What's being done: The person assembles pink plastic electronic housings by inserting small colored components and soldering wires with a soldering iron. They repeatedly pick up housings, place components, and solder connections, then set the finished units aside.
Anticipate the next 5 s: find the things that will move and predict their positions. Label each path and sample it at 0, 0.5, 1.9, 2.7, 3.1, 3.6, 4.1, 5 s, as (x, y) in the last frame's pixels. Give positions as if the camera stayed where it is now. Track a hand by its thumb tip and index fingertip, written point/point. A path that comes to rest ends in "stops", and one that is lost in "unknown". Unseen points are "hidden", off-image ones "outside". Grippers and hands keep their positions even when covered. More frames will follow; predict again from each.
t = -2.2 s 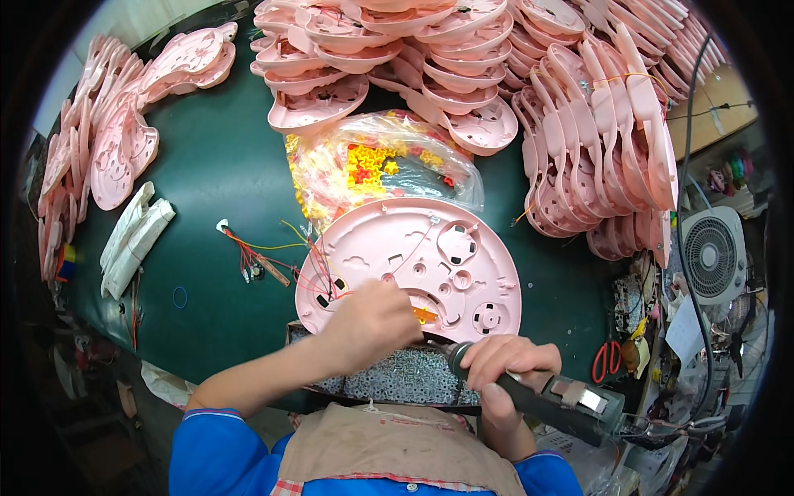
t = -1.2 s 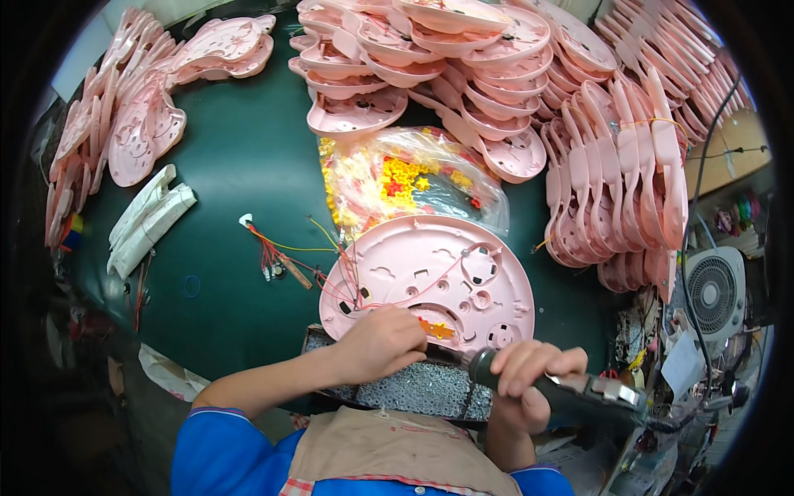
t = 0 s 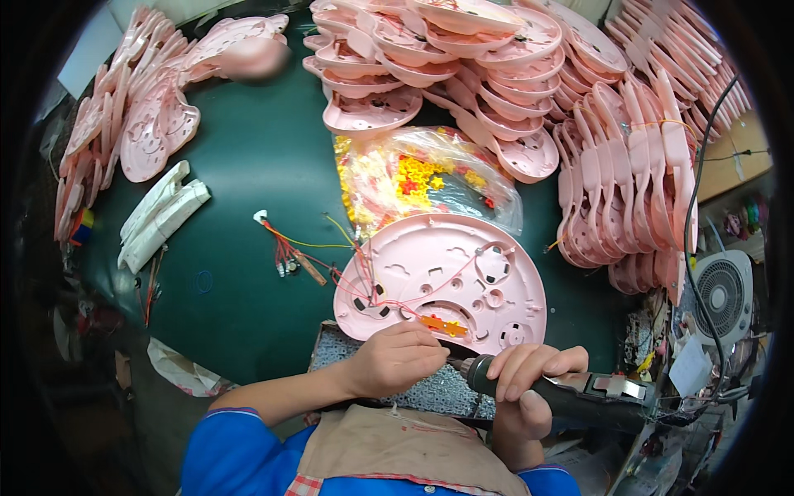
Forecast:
dark green electric screwdriver: (561, 392) (546, 361) (568, 383) (614, 416) (635, 394) (632, 376) (633, 380) (597, 320)
orange circuit board with wire harness: (443, 326) (440, 324) (445, 327) (461, 330) (442, 325) (433, 299) (433, 299) (448, 329)
left hand: (434, 367)/(444, 358) (357, 249)/(352, 253) (242, 226)/(234, 201) (466, 319)/(480, 301) (477, 306)/(494, 298) (497, 357)/(506, 342) (494, 362)/(493, 341) (490, 305)/(489, 299)
right hand: (519, 393)/(553, 359) (492, 350)/(529, 323) (492, 398)/(510, 367) (565, 418)/(588, 392) (584, 405)/(604, 381) (592, 390)/(618, 364) (604, 400)/(627, 372) (533, 305)/(562, 291)

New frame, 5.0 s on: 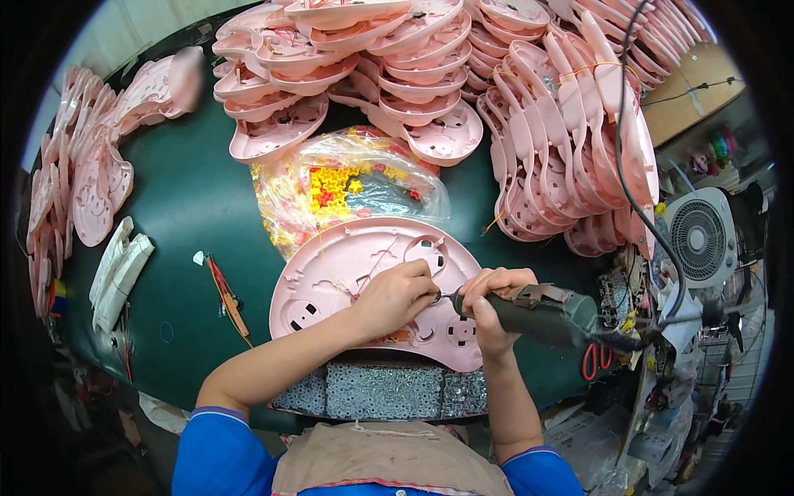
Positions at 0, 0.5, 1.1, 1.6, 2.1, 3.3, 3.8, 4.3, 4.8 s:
dark green electric screwdriver: (530, 314) (540, 397) (595, 416) (595, 411) (557, 358) (617, 310) stops
left hand: (433, 301)/(431, 295) (436, 326)/(437, 314) (457, 389)/(449, 377) (451, 384)/(440, 367) (425, 323)/(417, 294) (347, 289)/(343, 283) (364, 308)/(360, 302) stops
right hand: (470, 297)/(498, 278) (482, 393)/(504, 372) (554, 431)/(582, 397) (559, 427)/(589, 391) (497, 331)/(536, 308) (403, 308)/(394, 301) (432, 270)/(429, 262) (402, 288)/(396, 284) (403, 293)/(396, 288)

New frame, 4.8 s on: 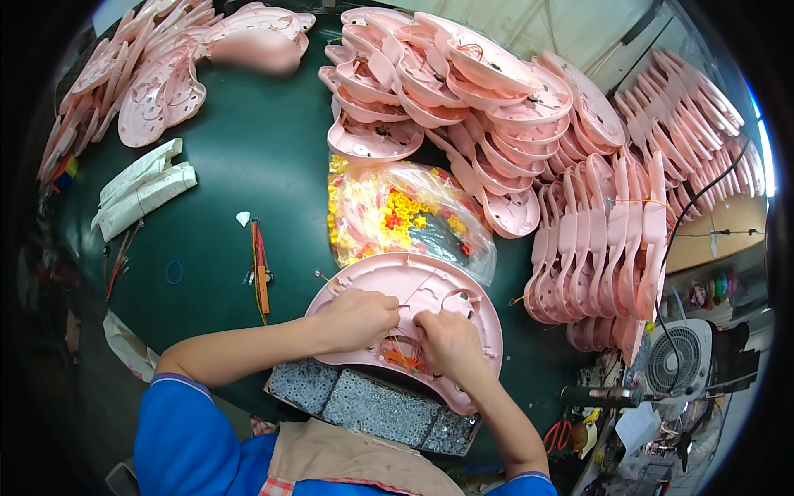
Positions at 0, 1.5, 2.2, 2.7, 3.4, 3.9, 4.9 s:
pink plastic housing: (409, 319) (409, 319) (485, 158) (509, 49) stops
pink plastic housing: (159, 99) (159, 99) (159, 99) (159, 99) (153, 103) (229, 155) (417, 322)
pink plastic housing: hidden hidden hidden hidden (188, 94) (300, 153) (276, 156)
orange circuit board with wire harness: (404, 360) (402, 357) (473, 192) (501, 46) (501, 38) stops
left hand: (386, 329)/(384, 326) (370, 331)/(376, 325) (301, 276)/(276, 207) (217, 208)/(204, 177) (210, 135)/(196, 122) (278, 250)/(274, 216) (296, 330)/(317, 329)
right hand: (426, 329)/(423, 323) (437, 351)/(437, 345) (572, 283)/(587, 262) (536, 105)/(529, 97) (519, 300)/(520, 292) (516, 325)/(513, 318) (508, 357)/(512, 347)

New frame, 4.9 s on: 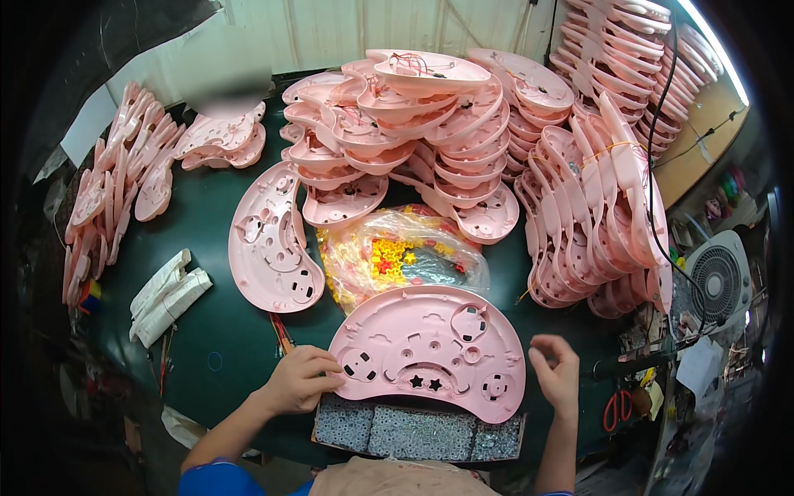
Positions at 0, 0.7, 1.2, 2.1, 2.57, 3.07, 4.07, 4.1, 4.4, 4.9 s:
left hand: (328, 383)/(343, 377) (387, 272)/(393, 265) (406, 388)/(423, 383) (408, 393)/(411, 385) (387, 435)/(389, 430) (382, 440)/(384, 433) (393, 449)/(398, 441) (395, 450)/(398, 442) (396, 450)/(397, 441) (399, 398)/(402, 390)
right hand: (532, 352)/(534, 341) (433, 288)/(428, 275) (444, 383)/(443, 373) (471, 397)/(475, 396) (442, 382)/(448, 382) (418, 407)/(419, 403) (427, 384)/(428, 381) (427, 383)/(428, 381) (426, 380)/(432, 378) (428, 370)/(437, 365)

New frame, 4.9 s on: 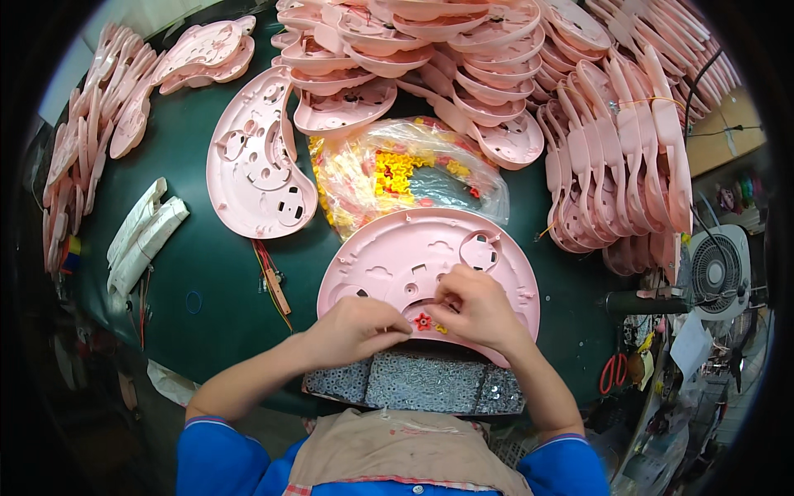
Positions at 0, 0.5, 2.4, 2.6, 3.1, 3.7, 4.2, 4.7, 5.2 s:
dark green electric screwdriver: (648, 303) (648, 303) (575, 414) (587, 414) (562, 423) (572, 380) (589, 394) (561, 373) (544, 361)
orange circuit board with wire harness: (277, 291) (277, 291) (277, 291) (277, 291) (277, 291) (225, 294) (396, 295) (445, 324) (443, 326)
left hand: (400, 344)/(404, 333) (432, 332)/(431, 325) (442, 385)/(448, 374) (444, 383)/(447, 374) (446, 386)/(435, 379) (181, 255)/(189, 252) (374, 306)/(386, 272) (438, 330)/(435, 322) (435, 331)/(434, 324)
right hand: (434, 310)/(443, 305) (642, 330)/(667, 328) (531, 425)/(557, 395) (543, 430)/(570, 400) (529, 430)/(555, 397) (538, 389)/(571, 331) (535, 392)/(572, 364) (502, 357)/(537, 337) (487, 345)/(518, 327)

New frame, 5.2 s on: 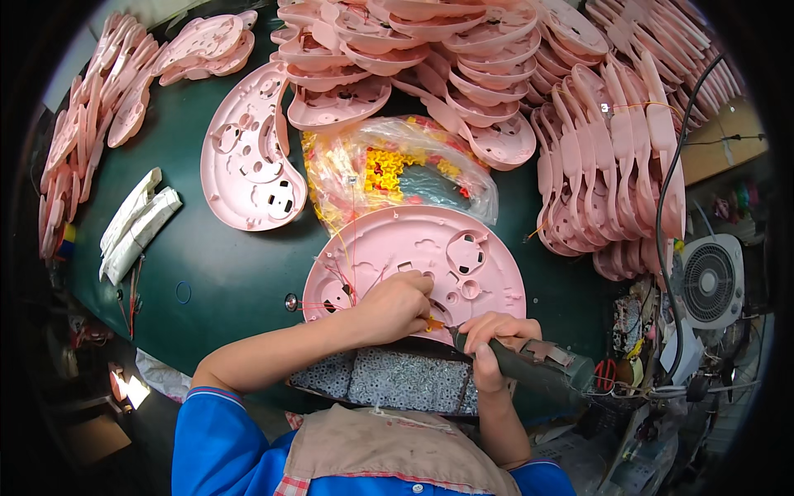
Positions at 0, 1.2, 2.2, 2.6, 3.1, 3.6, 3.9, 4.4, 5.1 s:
dark green electric screwdriver: (527, 361) (561, 417) (553, 432) (534, 382) (510, 353) (548, 393) (522, 371) (484, 339) (560, 394)
orange circuit board with wire harness: (429, 324) (420, 322) (420, 322) (421, 322) (416, 322) (422, 323) (418, 322) (400, 319) (417, 322)
left hand: (422, 329)/(421, 321) (424, 353)/(420, 362) (423, 335)/(437, 341) (406, 320)/(403, 313) (400, 320)/(396, 314) (417, 368)/(419, 356) (403, 345)/(398, 321) (394, 336)/(392, 312) (287, 308)/(286, 292)
right hand: (472, 343)/(503, 327) (521, 433)/(565, 403) (490, 433)/(547, 411) (469, 369)/(508, 346) (451, 338)/(482, 317) (509, 407)/(540, 367) (449, 362)/(489, 337) (414, 328)/(443, 307) (513, 387)/(536, 366)

